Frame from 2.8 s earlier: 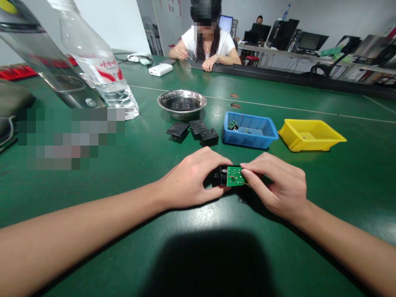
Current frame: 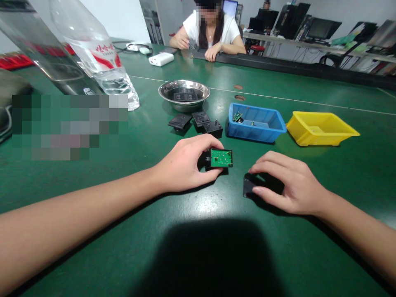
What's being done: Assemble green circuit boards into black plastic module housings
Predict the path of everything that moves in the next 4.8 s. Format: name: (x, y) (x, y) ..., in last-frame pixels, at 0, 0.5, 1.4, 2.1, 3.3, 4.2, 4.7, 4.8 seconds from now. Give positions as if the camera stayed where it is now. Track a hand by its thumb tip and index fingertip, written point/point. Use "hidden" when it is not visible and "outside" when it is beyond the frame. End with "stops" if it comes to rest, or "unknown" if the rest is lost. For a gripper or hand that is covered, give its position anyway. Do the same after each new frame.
black plastic module housing: (220, 160) (221, 163) (227, 169) (232, 181) (236, 183) (219, 140) (216, 141) (216, 141)
green circuit board: (221, 158) (222, 159) (228, 165) hidden hidden hidden hidden hidden
flat black housing lid: (249, 187) (250, 188) (253, 177) (240, 180) (237, 178) (218, 135) stops
left hand: (220, 168)/(223, 154) (223, 171)/(223, 156) (225, 177)/(228, 160) (234, 191)/(239, 172) (231, 184)/(232, 175) (210, 145)/(211, 136) (166, 115)/(168, 101) (169, 117)/(170, 107)
right hand: (252, 189)/(248, 176) (249, 202)/(242, 182) (259, 184)/(243, 166) (251, 181)/(250, 174) (247, 192)/(242, 182) (253, 167)/(249, 168) stops

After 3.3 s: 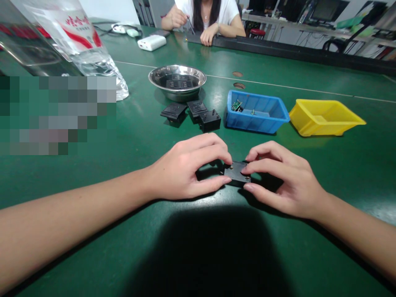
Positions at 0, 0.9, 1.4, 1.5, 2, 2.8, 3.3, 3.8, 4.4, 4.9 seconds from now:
black plastic module housing: (235, 177) (217, 131) (214, 132) stops
flat black housing lid: (237, 172) (216, 125) (214, 128) stops
steel bowl: (177, 82) (177, 82) (177, 82) (174, 81) (167, 79) (251, 156) (252, 157) (254, 164) (240, 121) (165, 77)
black plastic module housing: hidden hidden hidden hidden hidden (270, 132) (270, 132) (268, 149) hidden (232, 178)
left hand: (230, 178)/(232, 168) (207, 136)/(208, 126) (158, 105)/(159, 89) (162, 107)/(163, 95) (161, 102)/(155, 96) (208, 152)/(209, 154) (210, 154)/(211, 155) (212, 157)/(213, 159) (192, 134)/(196, 132) (159, 96)/(152, 94)
right hand: (248, 185)/(242, 175) (254, 159)/(249, 161) (253, 160)/(249, 164) (252, 160)/(249, 164) (253, 159)/(249, 161) (251, 177)/(246, 150) (244, 177)/(246, 143) (261, 165)/(253, 157) (310, 175)/(330, 179) (238, 194)/(250, 205)

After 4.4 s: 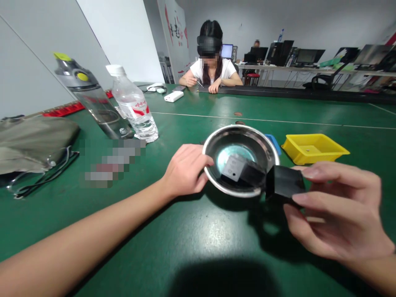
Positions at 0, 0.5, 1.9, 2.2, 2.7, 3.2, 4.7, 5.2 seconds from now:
steel bowl: (241, 161) (187, 127) (192, 129) stops
black plastic module housing: (285, 185) (237, 204) (236, 197) (236, 197) (236, 197) (236, 197) (231, 201) (228, 195)
blue plastic bin: (274, 144) (274, 144) (250, 152) (247, 156) (242, 166) (240, 165) (255, 143) (252, 144)
green circuit board: hidden hidden (228, 148) (228, 148) (221, 168) (221, 166) (241, 163) (252, 184)
left hand: (207, 169)/(210, 167) (182, 138)/(177, 136) (220, 176)/(233, 167) (219, 177)/(231, 162) (213, 172)/(222, 168) (219, 171)/(222, 165) (234, 215)/(236, 197) (233, 209)/(230, 192)
right hand: (289, 201)/(294, 203) (244, 218)/(255, 227) (265, 174)/(264, 176) (264, 178)/(263, 180) (260, 186)/(259, 185) (260, 187)/(258, 188) (266, 162)/(265, 148) (254, 190)/(248, 183)

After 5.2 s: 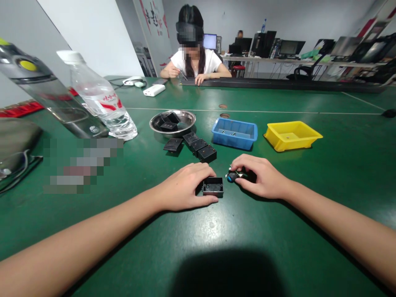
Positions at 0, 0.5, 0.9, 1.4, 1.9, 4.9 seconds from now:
black plastic module housing: (213, 187) (213, 188) (213, 188) hidden hidden (210, 195)
green circuit board: (235, 174) (237, 184) stops
yellow plastic bin: (293, 136) (287, 135) (308, 133) (249, 156) (248, 161) (300, 138)
flat black housing lid: hidden hidden hidden (241, 175) (239, 182) (222, 180)
left hand: (217, 200)/(215, 184) (217, 203)/(214, 184) (216, 203)/(216, 181) (223, 203)/(230, 185) (231, 203)/(232, 190) outside
right hand: (237, 179)/(231, 174) (272, 140)/(276, 134) (290, 147)/(301, 154) (250, 194)/(248, 195) (251, 205)/(240, 201) outside/(300, 286)

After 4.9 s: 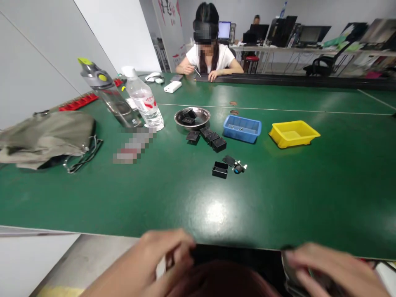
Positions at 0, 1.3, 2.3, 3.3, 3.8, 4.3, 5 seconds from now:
black plastic module housing: (220, 170) (220, 162) (220, 162) (222, 162) stops
left hand: (197, 239)/(195, 238) (226, 170)/(220, 160) (225, 171)/(224, 161) (226, 171)/(225, 161) (226, 171)/(225, 161) (218, 170)/(223, 160) (223, 167)/(223, 158)
right hand: (286, 247)/(274, 225) (230, 164)/(230, 157) (236, 160)/(231, 157) (235, 162)/(231, 161) (236, 161)/(231, 160) (238, 163)/(231, 156) (237, 164)/(233, 163)

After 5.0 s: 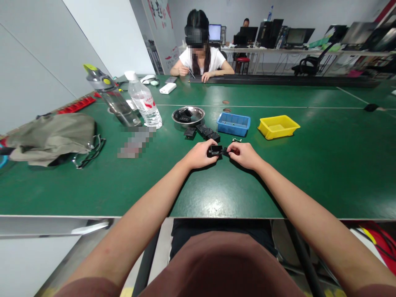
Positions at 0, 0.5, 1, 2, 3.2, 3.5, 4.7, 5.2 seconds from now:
flat black housing lid: (226, 152) (234, 148) (243, 147) (233, 151) (230, 154) stops
left hand: (217, 158)/(217, 150) (217, 157)/(217, 150) (217, 157)/(217, 150) (220, 157)/(216, 149) (219, 158)/(218, 151) (217, 158)/(217, 150) (216, 160)/(219, 152) (209, 154)/(221, 146)
right hand: (230, 155)/(227, 155) (238, 153)/(240, 155) (242, 141)/(248, 147) (230, 151)/(231, 148) (231, 152)/(227, 152) stops

